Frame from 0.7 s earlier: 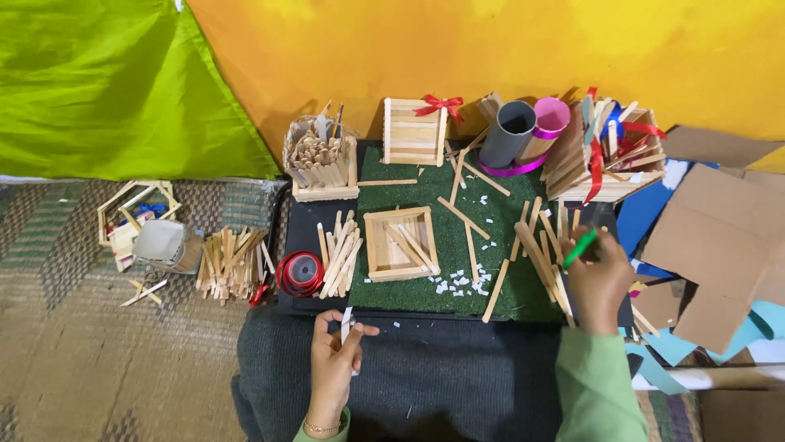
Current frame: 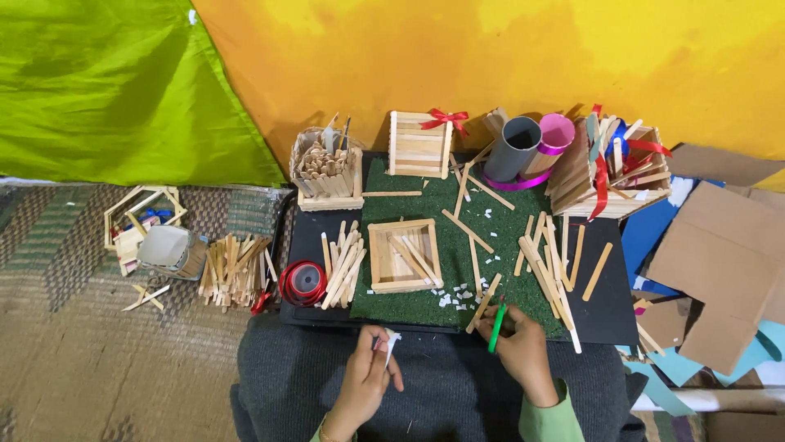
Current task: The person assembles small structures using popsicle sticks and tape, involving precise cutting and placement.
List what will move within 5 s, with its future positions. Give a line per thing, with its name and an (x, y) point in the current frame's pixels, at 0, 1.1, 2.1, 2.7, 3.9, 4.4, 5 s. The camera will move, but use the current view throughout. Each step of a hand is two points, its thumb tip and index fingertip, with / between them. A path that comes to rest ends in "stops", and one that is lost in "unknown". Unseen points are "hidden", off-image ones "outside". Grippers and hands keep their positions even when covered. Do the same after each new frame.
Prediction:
green-handled scissors: (497, 327) (458, 354) (485, 342) (464, 369) (488, 346) (485, 352) (494, 339)
roll of white tape: (388, 346) (413, 347) (425, 321) (420, 327) (421, 328) (416, 321) (416, 322)
left hand: (384, 345)/(391, 342) (432, 314)/(437, 318) (427, 315)/(430, 318) (432, 347)/(432, 309) (447, 347)/(424, 315) (448, 346)/(417, 307) (442, 341)/(418, 311)
right hand: (479, 328)/(486, 318) (441, 375)/(442, 359) (495, 361)/(500, 371) (465, 391)/(466, 340) (459, 354)/(467, 333) (457, 360)/(466, 337) (460, 353)/(468, 331)

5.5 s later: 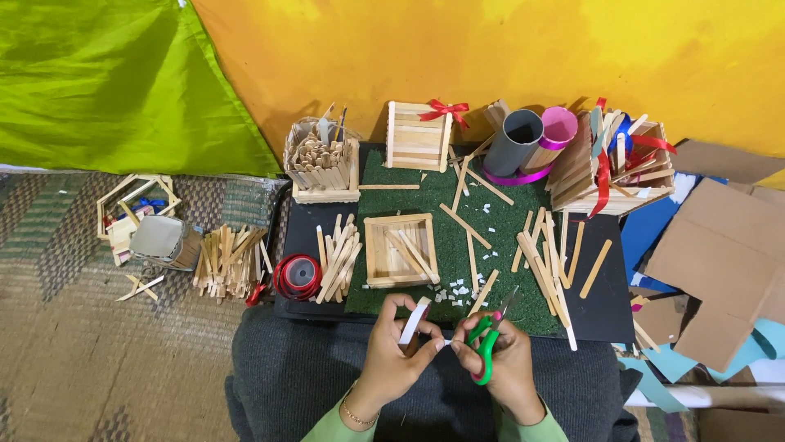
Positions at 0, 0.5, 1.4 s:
green-handled scissors: (489, 335) (504, 310) (481, 314)
roll of white tape: (415, 322) (421, 333) (454, 348)
left hand: (441, 346)/(417, 309) (442, 343)/(427, 322) (461, 333)/(443, 317)
right hand: (455, 349)/(464, 329) (485, 325)/(486, 305) (474, 329)/(472, 310)

